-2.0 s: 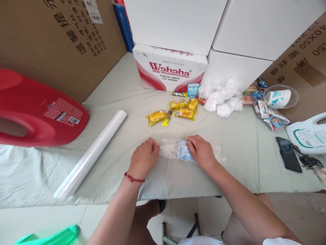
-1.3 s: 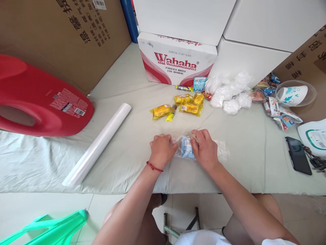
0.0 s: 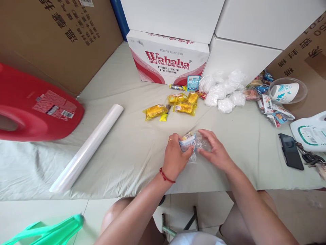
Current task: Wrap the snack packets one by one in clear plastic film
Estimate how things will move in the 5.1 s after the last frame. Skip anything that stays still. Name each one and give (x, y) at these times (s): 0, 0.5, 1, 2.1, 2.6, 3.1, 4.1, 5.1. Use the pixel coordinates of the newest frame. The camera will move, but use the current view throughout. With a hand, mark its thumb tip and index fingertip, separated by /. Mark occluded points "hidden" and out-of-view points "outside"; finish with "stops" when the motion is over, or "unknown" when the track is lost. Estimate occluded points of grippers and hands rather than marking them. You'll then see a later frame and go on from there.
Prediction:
blue and yellow snack packet: (187, 142) (188, 138) (199, 135) (230, 136) (254, 104) (255, 98) (252, 100) (252, 100)
clear plastic film sheet: (199, 144) (199, 143) (205, 144) hidden hidden hidden (206, 132) (214, 141)
left hand: (190, 146)/(182, 143) (189, 145)/(185, 132) (199, 148)/(207, 143) (217, 142)/(209, 135) (209, 140)/(206, 142) (199, 141)/(201, 140) (206, 134)/(199, 134) (201, 137)/(200, 138)
right hand: (199, 148)/(199, 130) (200, 141)/(200, 144) (204, 146)/(193, 143) (235, 140)/(233, 136) (257, 103)/(257, 102) (263, 96)/(262, 99) (205, 136)/(206, 137) (221, 126)/(215, 130)

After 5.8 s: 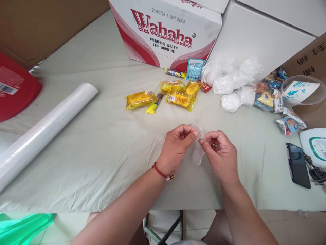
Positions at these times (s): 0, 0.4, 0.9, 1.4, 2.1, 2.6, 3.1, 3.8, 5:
clear plastic film sheet: (198, 144) (199, 139) (199, 139) (200, 138) (201, 136) (212, 137) (211, 125) (194, 127) (209, 124)
left hand: (202, 132)/(197, 134) (204, 134)/(196, 131) (202, 131)/(198, 131) (204, 133)/(199, 135) (187, 121)/(183, 125) (199, 126)/(195, 130) (193, 136)/(189, 126) (179, 123)/(179, 122) (204, 140)/(207, 140)
right hand: (200, 139)/(204, 142) (204, 136)/(201, 139) (202, 138)/(201, 136) (211, 135)/(206, 133) (223, 128)/(222, 133) (235, 125)/(234, 129) (233, 125)/(234, 128) (212, 144)/(200, 142) (222, 128)/(222, 129)

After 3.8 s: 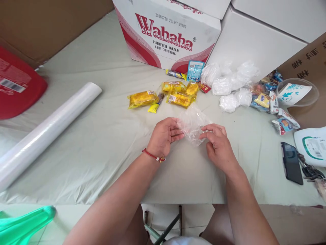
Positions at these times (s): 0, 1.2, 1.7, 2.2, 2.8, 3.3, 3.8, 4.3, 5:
clear plastic film sheet: (194, 126) (208, 123) (206, 121) (195, 123) (192, 120) (195, 126) (198, 123) (197, 122) (188, 122)
left hand: (180, 121)/(180, 121) (203, 137)/(206, 137) (197, 128)/(196, 131) (180, 118)/(175, 122) (178, 118)/(174, 119) (179, 120)/(173, 120) (203, 143)/(205, 134) (193, 132)/(194, 136) (172, 130)/(174, 119)
right hand: (210, 142)/(199, 140) (220, 126)/(220, 128) (219, 129)/(215, 127) (221, 129)/(217, 135) (208, 132)/(204, 136) (214, 128)/(216, 133) (210, 129)/(212, 129) (207, 130)/(213, 122) (212, 127)/(214, 123)

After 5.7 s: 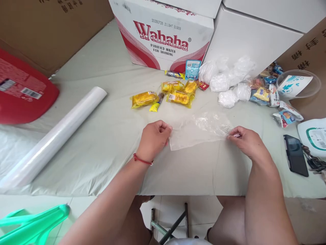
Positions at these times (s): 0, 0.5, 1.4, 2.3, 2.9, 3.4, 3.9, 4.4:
clear plastic film sheet: (200, 131) (192, 134) (200, 134) (194, 138) (191, 141) (200, 139) (197, 142) (187, 143)
left hand: (172, 128)/(169, 133) (169, 133)/(164, 124) (169, 128)/(165, 124) (173, 122)/(175, 125) (173, 122)/(175, 121) (183, 140)/(189, 143) (172, 165)/(174, 169) (164, 157)/(168, 159)
right hand: (229, 137)/(230, 136) (207, 122)/(205, 121) (178, 116)/(177, 118) (186, 115)/(188, 118) (183, 115)/(186, 119) (185, 111)/(188, 114) (184, 103)/(187, 106) (179, 102)/(182, 105)

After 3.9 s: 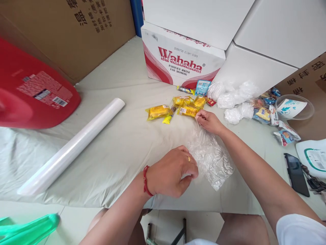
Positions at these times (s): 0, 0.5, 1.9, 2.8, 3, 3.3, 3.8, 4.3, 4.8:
clear plastic film sheet: (209, 157) (199, 156) (200, 158) (202, 159) (203, 163) (206, 168) (204, 170) (201, 166) (200, 167)
left hand: (188, 179)/(190, 184) (181, 170)/(182, 172) (187, 151)/(193, 154) (202, 157)/(206, 149) (203, 155)/(204, 146) (202, 151)/(203, 141) (203, 151)/(205, 137) (189, 142)/(186, 129) (189, 141)/(186, 129)
right hand: (195, 118)/(197, 120) (191, 117)/(193, 119) (229, 166)/(230, 163) (239, 161)/(236, 155) (248, 173)/(245, 165) (253, 199)/(248, 189) (209, 148)/(209, 135) (218, 137)/(217, 131) (192, 111)/(192, 103)

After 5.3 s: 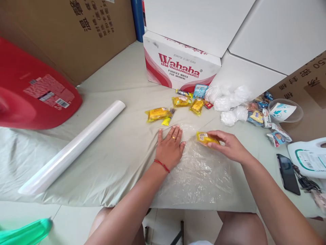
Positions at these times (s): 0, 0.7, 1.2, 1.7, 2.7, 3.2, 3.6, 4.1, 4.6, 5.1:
yellow cake packet: (208, 139) (182, 114) (182, 114) (182, 114) (182, 114) (179, 106) (182, 108) (224, 150) (211, 155) (194, 161)
light blue snack sachet: (200, 92) (200, 92) (221, 122) (195, 160) stops
yellow cake packet: (197, 106) (197, 106) (197, 106) (197, 106) (197, 106) (184, 95) (183, 99) stops
small red snack packet: (208, 105) (208, 105) (208, 105) (208, 105) (196, 98) stops
right hand: (206, 143)/(204, 134) (202, 91)/(207, 90) (224, 121)/(226, 124) (217, 133)/(216, 137) (194, 99)/(194, 100) (178, 110)/(177, 100) (183, 114)/(180, 104) (236, 143)/(223, 141) (211, 158)/(211, 141) (193, 168)/(189, 149)

